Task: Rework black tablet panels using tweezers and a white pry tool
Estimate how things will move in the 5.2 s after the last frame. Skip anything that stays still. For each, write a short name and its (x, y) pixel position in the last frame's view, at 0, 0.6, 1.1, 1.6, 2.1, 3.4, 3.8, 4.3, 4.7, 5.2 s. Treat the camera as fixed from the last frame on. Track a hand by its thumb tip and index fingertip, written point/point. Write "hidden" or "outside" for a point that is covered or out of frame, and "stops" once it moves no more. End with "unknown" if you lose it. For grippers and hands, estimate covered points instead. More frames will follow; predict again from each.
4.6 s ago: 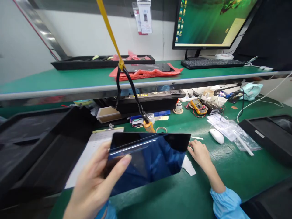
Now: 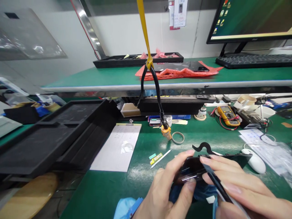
black tablet panel: (208, 176) (213, 180) (208, 178) (206, 177) (207, 178) (208, 178) (208, 178) (206, 174) (209, 171) (209, 169)
white pry tool with metal blade: hidden hidden (204, 188) (202, 188) (202, 188) (202, 188) (205, 189) (219, 188) (215, 191) (217, 195)
left hand: (189, 178)/(187, 152) (187, 178)/(183, 149) (188, 175)/(184, 147) (189, 175)/(184, 146) (189, 172)/(187, 145) (189, 175)/(183, 146) (188, 176)/(184, 148) (188, 177)/(181, 149) (192, 178)/(186, 151) (190, 180)/(186, 155)

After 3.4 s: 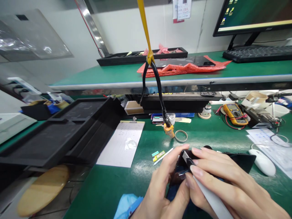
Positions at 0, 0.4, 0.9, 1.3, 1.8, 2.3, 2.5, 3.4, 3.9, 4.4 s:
black tablet panel: (211, 179) (211, 180) (210, 175) (213, 172) stops
white pry tool with metal blade: (205, 189) (208, 191) (223, 191) (219, 193) (221, 198) stops
left hand: (191, 175)/(186, 146) (191, 177)/(187, 147) (190, 177)/(183, 148) (195, 178)/(189, 150) (193, 180)/(189, 155) (193, 182)/(191, 156) (192, 181)/(188, 155) (191, 177)/(189, 155) stops
right hand: (196, 178)/(187, 171) (199, 179)/(190, 174) (208, 176)/(212, 184) (204, 174)/(204, 177) (210, 186)/(204, 188) (209, 187)/(204, 188) (209, 187)/(203, 189) (205, 184)/(204, 187) (205, 183)/(203, 187) (205, 182)/(203, 186)

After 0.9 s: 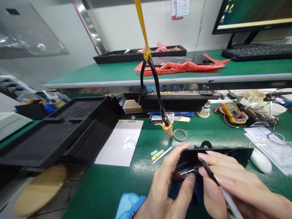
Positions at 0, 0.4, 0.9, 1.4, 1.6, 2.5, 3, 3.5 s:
black tablet panel: (208, 173) (211, 171) stops
white pry tool with metal blade: (221, 190) (217, 192) (219, 197) stops
left hand: (188, 175)/(182, 147) (193, 177)/(187, 149) (191, 179)/(187, 153) (191, 181)/(189, 155) (190, 179)/(187, 154) (189, 176)/(187, 154) stops
right hand: (206, 174)/(210, 183) (202, 173)/(202, 176) (208, 184)/(202, 187) (207, 185)/(202, 187) (207, 185)/(201, 188) (203, 183)/(202, 186) (203, 181)/(201, 186) (203, 180)/(201, 185)

